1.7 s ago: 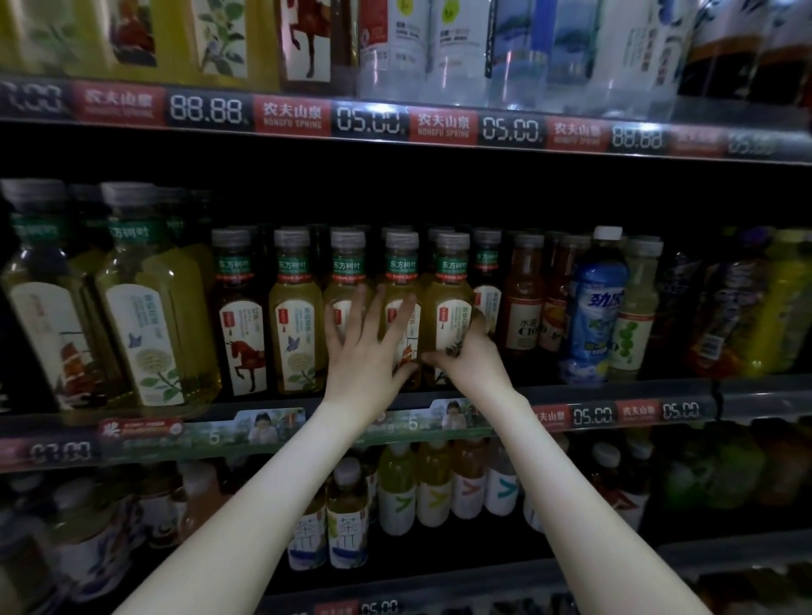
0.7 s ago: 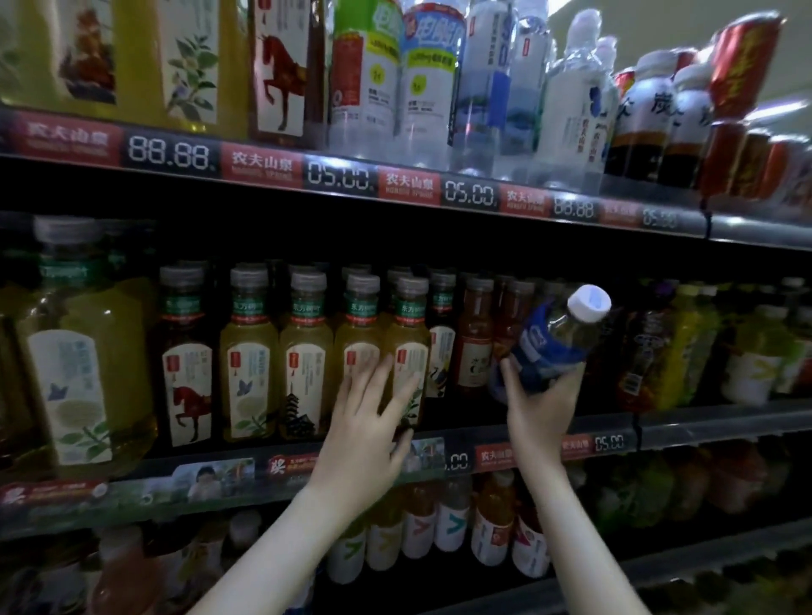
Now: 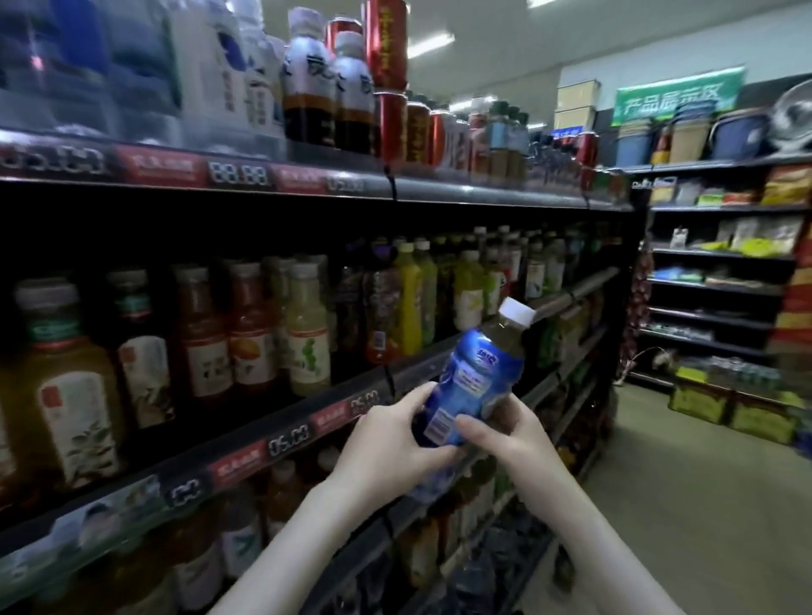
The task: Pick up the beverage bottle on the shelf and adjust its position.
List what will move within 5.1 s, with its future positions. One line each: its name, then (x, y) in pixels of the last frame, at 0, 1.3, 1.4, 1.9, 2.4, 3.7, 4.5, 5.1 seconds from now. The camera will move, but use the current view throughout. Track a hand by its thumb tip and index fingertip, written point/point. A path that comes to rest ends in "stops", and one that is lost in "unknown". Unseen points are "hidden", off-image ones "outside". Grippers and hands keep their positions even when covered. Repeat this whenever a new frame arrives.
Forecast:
blue-label iced tea bottle: (472, 387) (577, 288) (580, 287) (591, 267) (576, 264) (588, 263) (558, 259) (536, 266)
pale tea bottle with white illustrated label: hidden (534, 273) (534, 273) (534, 273) (534, 273) (541, 268) (554, 271) (545, 301)
left hand: (466, 451)/(451, 381) (543, 290)/(534, 273) (546, 290)/(538, 278) (533, 265)/(530, 242) (533, 270)/(528, 259) (545, 272)/(546, 242) (560, 261)/(550, 254) (547, 285)/(534, 282)
right hand: (457, 423)/(456, 389) (566, 297)/(573, 289) (569, 294)/(578, 287) (584, 274)/(589, 265) (570, 272)/(572, 262) (580, 272)/(584, 263) (552, 269)/(553, 258) (533, 277)/(536, 262)

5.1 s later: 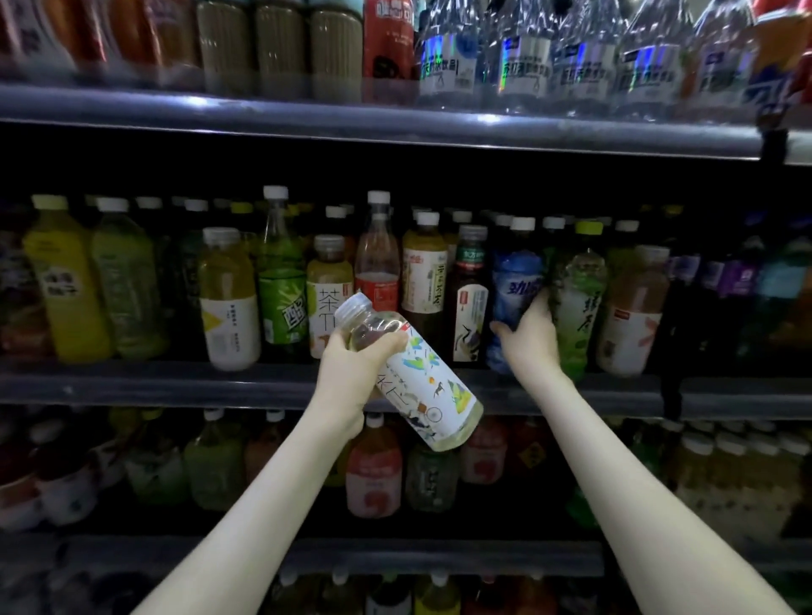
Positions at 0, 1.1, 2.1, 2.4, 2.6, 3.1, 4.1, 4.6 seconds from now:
pale tea bottle with white illustrated label: (411, 374) outside outside outside outside outside outside outside
left hand: (403, 338)/(380, 321) outside unknown
right hand: (494, 318)/(540, 288) outside outside outside outside outside outside outside

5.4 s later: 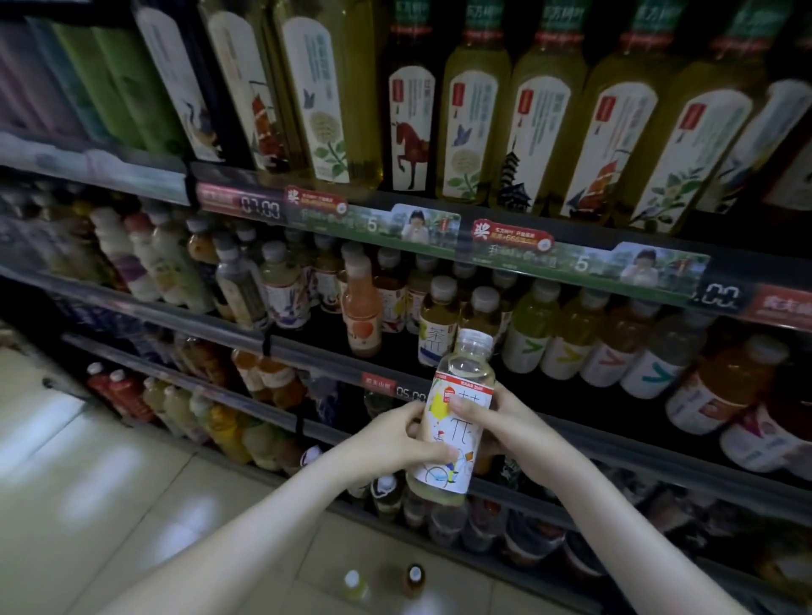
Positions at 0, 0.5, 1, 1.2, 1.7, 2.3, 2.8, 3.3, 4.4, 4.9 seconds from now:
pale tea bottle with white illustrated label: (454, 418) (423, 414) (356, 361) (367, 364) (380, 327) (385, 320) (402, 322) (408, 323) stops
pink grapefruit C100 bottle: (362, 307) (362, 307) (359, 305) (366, 308) (356, 313) (343, 316) (312, 296) (297, 327) outside outside
left hand: (458, 459)/(450, 421) (424, 451)/(416, 413) (339, 333)/(338, 312) (358, 317)/(336, 279) (360, 314)/(355, 298) (347, 317)/(340, 296) (314, 292)/(307, 278) (296, 316)/(295, 296) outside outside
right hand: (447, 400)/(446, 383) (399, 399)/(424, 387) (358, 349)/(374, 347) (366, 353)/(392, 345) (362, 333)/(403, 314) (383, 342)/(393, 302) (411, 373)/(402, 340) (342, 342)/(342, 306) outside outside

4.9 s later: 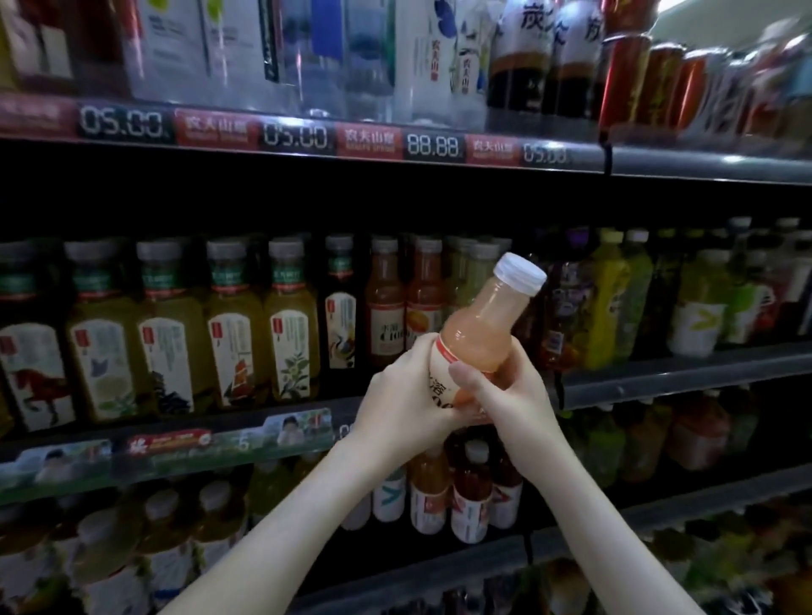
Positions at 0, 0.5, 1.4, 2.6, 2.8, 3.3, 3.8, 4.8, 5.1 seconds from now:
pink grapefruit C100 bottle: (477, 340) (405, 318) (390, 315) stops
yellow lemon drink bottle: (604, 301) (604, 301) (604, 301) (604, 301) (609, 297) (739, 316) (644, 476) (545, 464) (591, 452)
left hand: (481, 397)/(457, 334) (434, 345)/(390, 323) (471, 345)/(474, 286) (587, 325)/(575, 269) (589, 322)/(576, 269) (675, 371)/(641, 310) (612, 533)/(582, 474) (524, 507)/(522, 453) (581, 456)/(577, 438)
right hand: (450, 371)/(463, 332) (444, 338)/(478, 281) (500, 332)/(532, 295) (587, 293)/(634, 241) (595, 298)/(633, 249) (694, 334)/(768, 287) (628, 491)/(647, 462) (545, 506)/(530, 439) (567, 478)/(566, 436)

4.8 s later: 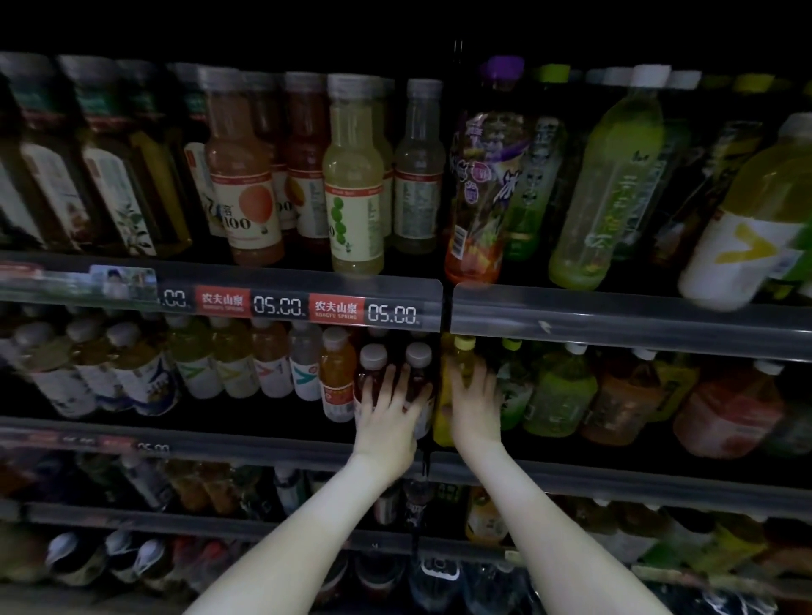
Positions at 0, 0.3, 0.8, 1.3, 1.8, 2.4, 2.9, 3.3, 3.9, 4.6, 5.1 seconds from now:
lime-green drink bottle with white cap: (609, 180) (609, 180) (610, 187) (685, 195) outside outside outside outside outside outside outside
left hand: (409, 425)/(427, 372) (453, 389)/(461, 368) (551, 241)/(576, 172) (562, 262)/(592, 185) (733, 235)/(763, 151) outside outside outside outside outside outside
right hand: (450, 432)/(454, 361) (460, 411)/(467, 365) (560, 223)/(650, 170) (617, 222)/(679, 190) (811, 224)/outside outside outside outside outside outside outside

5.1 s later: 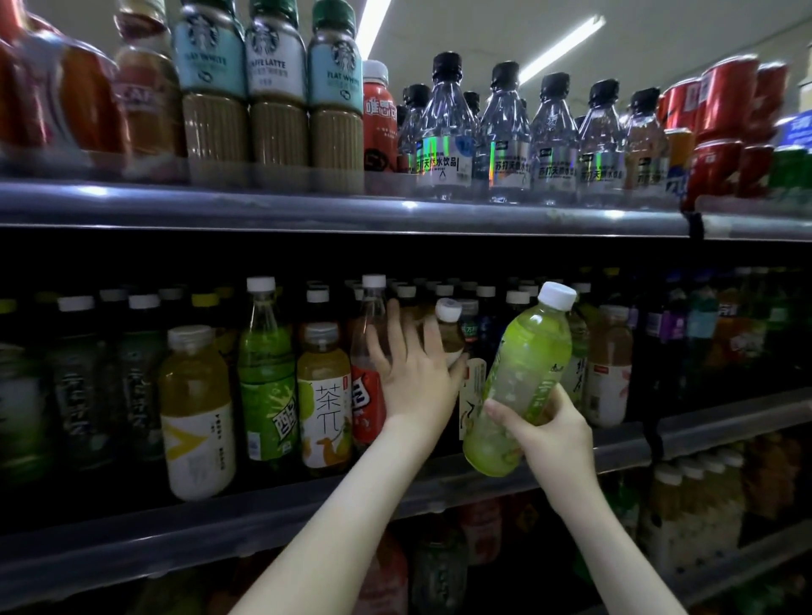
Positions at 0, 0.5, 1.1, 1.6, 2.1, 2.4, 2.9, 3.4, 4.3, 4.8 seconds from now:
lime-green drink bottle with white cap: (519, 380) (507, 396) (481, 397) (495, 394) (428, 387) (265, 410) outside outside outside hidden
clear soda bottle with red label: (369, 365) (373, 359) (370, 371) (373, 378) (251, 385) (58, 453) outside outside outside outside
amber tea bottle with cream label: (445, 361) (419, 360) stops
left hand: (462, 365)/(423, 321) (399, 364)/(389, 306) (400, 376)/(390, 322) (412, 390)/(392, 317) (314, 388)/(205, 305) (150, 438)/outside outside outside (441, 603)/(375, 443) outside
right hand: (486, 403)/(510, 383) (476, 418)/(501, 394) (451, 420)/(477, 394) (461, 422)/(488, 396) (394, 417)/(422, 391) (258, 452)/(290, 405) outside outside outside/(394, 581) outside

